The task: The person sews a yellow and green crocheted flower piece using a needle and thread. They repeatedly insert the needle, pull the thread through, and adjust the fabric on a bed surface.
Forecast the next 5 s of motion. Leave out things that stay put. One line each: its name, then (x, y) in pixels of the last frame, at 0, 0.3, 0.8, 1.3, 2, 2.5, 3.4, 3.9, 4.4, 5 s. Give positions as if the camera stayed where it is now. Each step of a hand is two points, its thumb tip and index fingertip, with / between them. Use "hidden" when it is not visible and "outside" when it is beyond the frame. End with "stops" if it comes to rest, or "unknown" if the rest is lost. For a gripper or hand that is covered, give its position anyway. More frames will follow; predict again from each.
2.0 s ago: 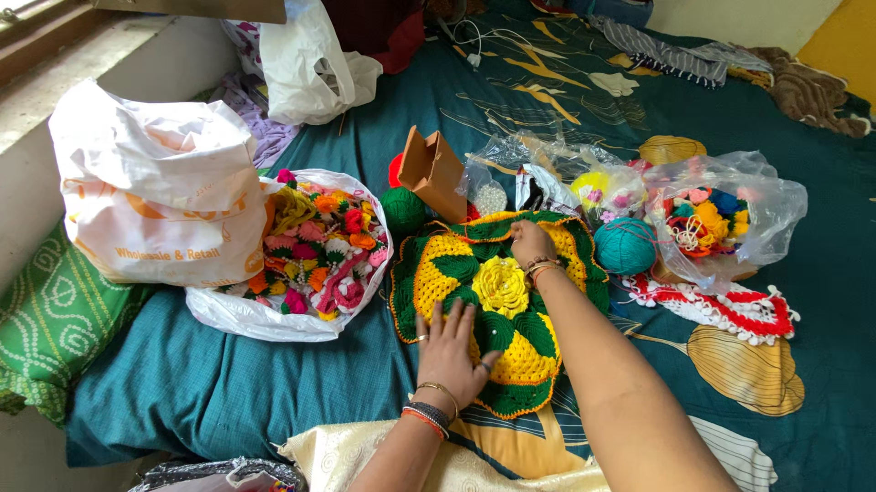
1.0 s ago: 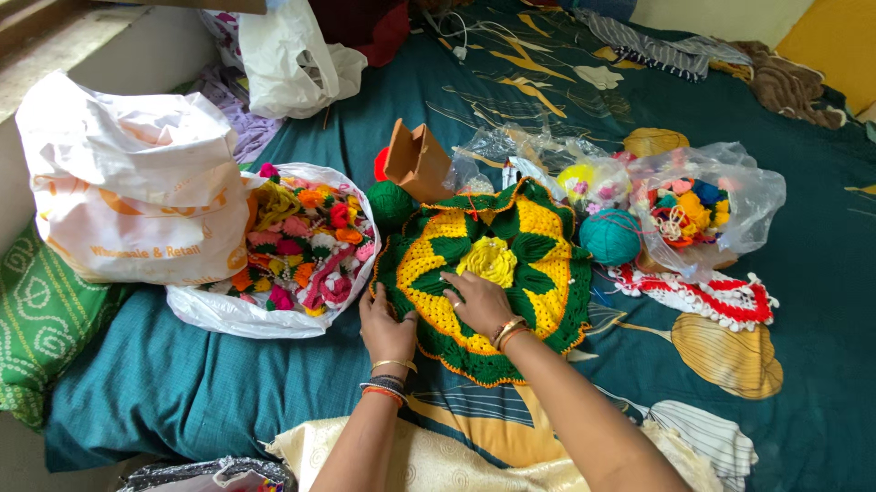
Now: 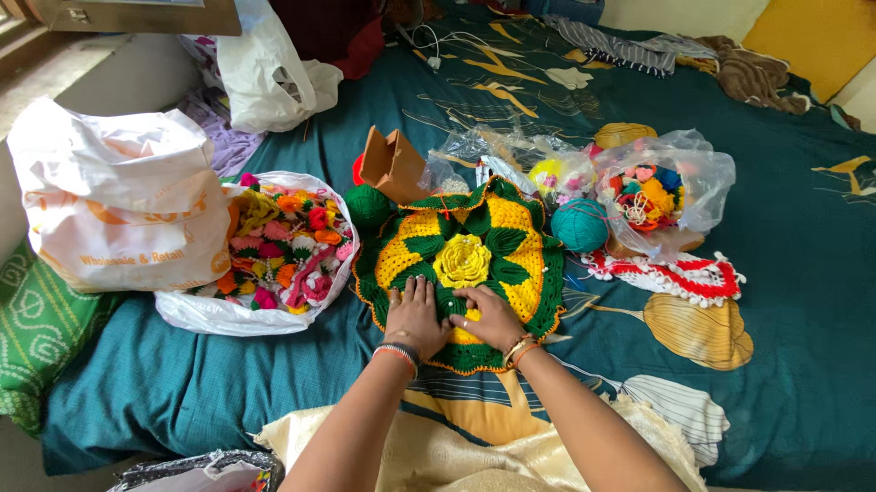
yellow and green crocheted flower piece: (461, 271) (459, 270) (460, 272) (428, 278) (378, 302) (395, 269) (451, 275) stops
left hand: (447, 318)/(427, 282) (466, 314)/(449, 276) (462, 312)/(421, 268) (408, 304)/(359, 276) (293, 339)/(244, 305) (304, 300)/(271, 277) (451, 300)/(424, 264) (449, 312)/(419, 269) (439, 292)/(417, 256) (426, 287)/(391, 258)
right hand: (454, 317)/(456, 292) (462, 302)/(467, 290) (463, 302)/(464, 288) (480, 329)/(480, 301) (432, 401)/(434, 353) (459, 332)/(449, 321) (507, 312)/(507, 300) (445, 284)/(444, 264) (447, 283)/(451, 262) (480, 261)/(472, 255)

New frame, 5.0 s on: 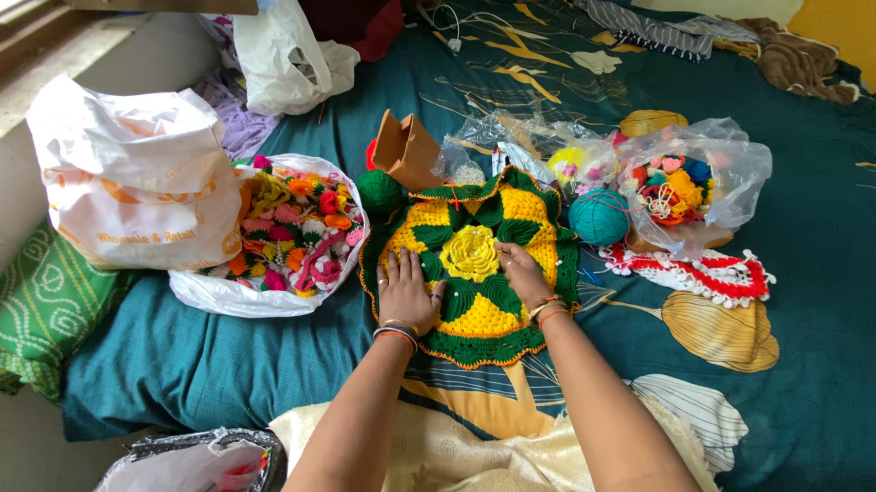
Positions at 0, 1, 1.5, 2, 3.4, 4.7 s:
yellow and green crocheted flower piece: (469, 265) (464, 267) (466, 266) (458, 263) (456, 264) (452, 266)
sewing needle with thread: hidden hidden hidden hidden (593, 288) (483, 240)
left hand: (442, 282)/(408, 251) (514, 333)/(487, 287) (509, 355)/(492, 302) (508, 367)/(493, 310) (490, 329)/(479, 293) (472, 303)/(467, 271)
right hand: (498, 257)/(490, 251) (510, 272)/(500, 268) (502, 277)/(501, 274) (522, 262)/(527, 260) (592, 297)/(596, 300) (488, 243)/(490, 239)

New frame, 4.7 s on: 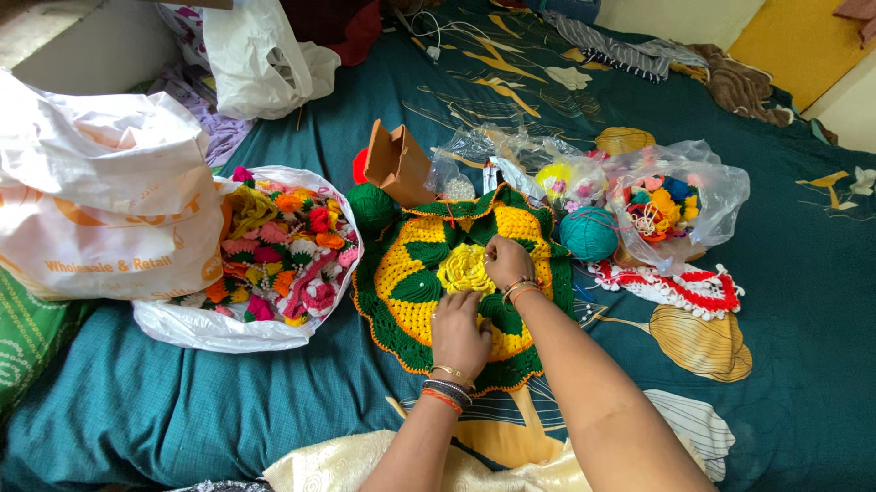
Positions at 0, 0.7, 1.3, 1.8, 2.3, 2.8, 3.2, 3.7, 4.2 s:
sewing needle with thread: (485, 254) hidden hidden hidden (473, 251) (491, 251) (480, 259) (515, 266) (548, 273)
left hand: (486, 325)/(478, 291) (484, 340)/(458, 293) stops
right hand: (489, 257)/(491, 254) (484, 265)/(487, 264) (473, 250)/(473, 248) (472, 252)/(474, 250) (473, 256)/(478, 251) (491, 260)/(497, 258) (478, 263)/(483, 259) (472, 267)/(473, 264) (544, 279)/(550, 276)

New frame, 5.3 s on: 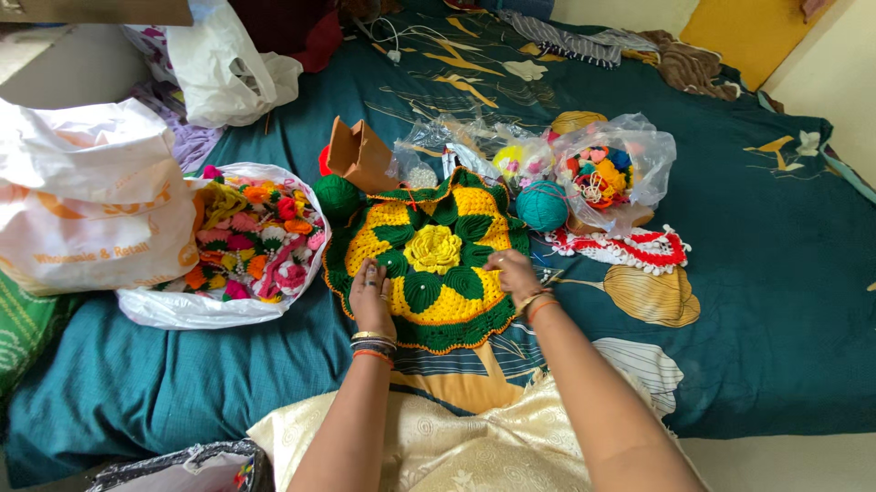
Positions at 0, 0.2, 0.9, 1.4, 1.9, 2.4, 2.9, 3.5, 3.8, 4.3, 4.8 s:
yellow and green crocheted flower piece: (431, 262) (431, 262) (435, 262) (421, 258) (418, 256) (414, 253) (411, 252) (411, 238) (410, 239) (419, 241) (425, 246)
left hand: (370, 268)/(369, 259) (381, 286)/(363, 265) (342, 262)/(340, 239) (332, 219)/(316, 196) (436, 322)/(425, 286) (450, 323)/(413, 281) (455, 323)/(412, 280) (457, 307)/(418, 275) (458, 308)/(410, 275) (433, 301)/(414, 263) (405, 261)/(390, 228)
right hand: (494, 259)/(493, 260) (465, 269)/(466, 264) (415, 346)/(417, 306) (376, 333)/(381, 291) (436, 281)/(435, 264) (422, 228)/(425, 213) (403, 193)/(409, 187) (427, 141)/(428, 127) (411, 188)/(413, 189) (433, 279)/(427, 257) (434, 280)/(432, 257)

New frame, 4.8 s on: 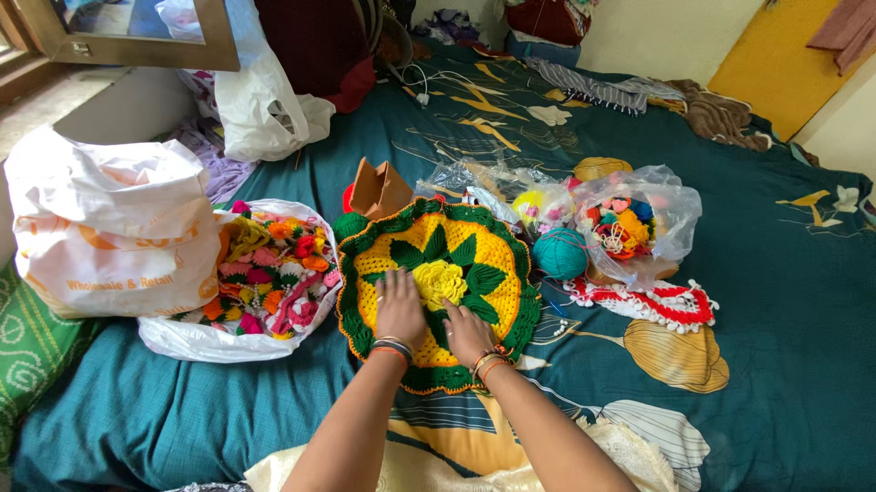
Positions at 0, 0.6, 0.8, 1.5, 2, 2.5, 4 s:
left hand: (418, 304)/(404, 271) (429, 303)/(415, 284) (446, 350)/(436, 330) (414, 321)/(401, 303) (432, 336)/(417, 307) (445, 340)/(435, 312) (410, 308)/(420, 314)
right hand: (447, 324)/(445, 300) (444, 323)/(442, 297) (446, 324)/(448, 293) (444, 352)/(445, 325) (460, 332)/(454, 318) (475, 306)/(467, 303) (553, 211)/(539, 213)

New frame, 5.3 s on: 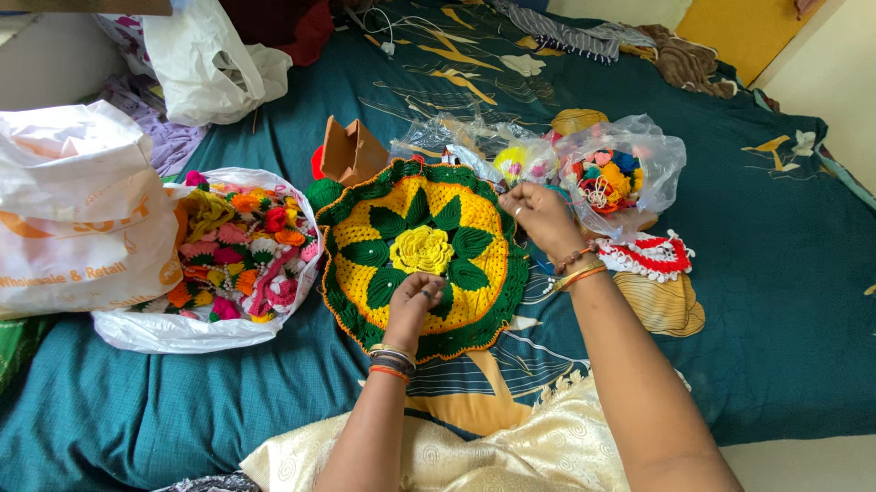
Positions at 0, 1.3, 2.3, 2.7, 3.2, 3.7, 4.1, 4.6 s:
yellow and green crocheted flower piece: (423, 257) (423, 254) (425, 249) (421, 243) (420, 239) stops
sewing needle with thread: (501, 195) hidden hidden hidden hidden hidden (442, 280) (442, 280)
left hand: (434, 281)/(440, 279) (402, 287)/(406, 266) (466, 322)/(441, 292) (441, 296)/(436, 282) (429, 271)/(425, 268) (418, 262)/(417, 262) stops
right hand: (503, 201)/(502, 204) (538, 249)/(539, 222) (471, 285)/(461, 281) (449, 264)/(437, 258) (433, 239)/(431, 227) (447, 241)/(429, 234) (451, 290)/(448, 285) (450, 290)/(443, 280)

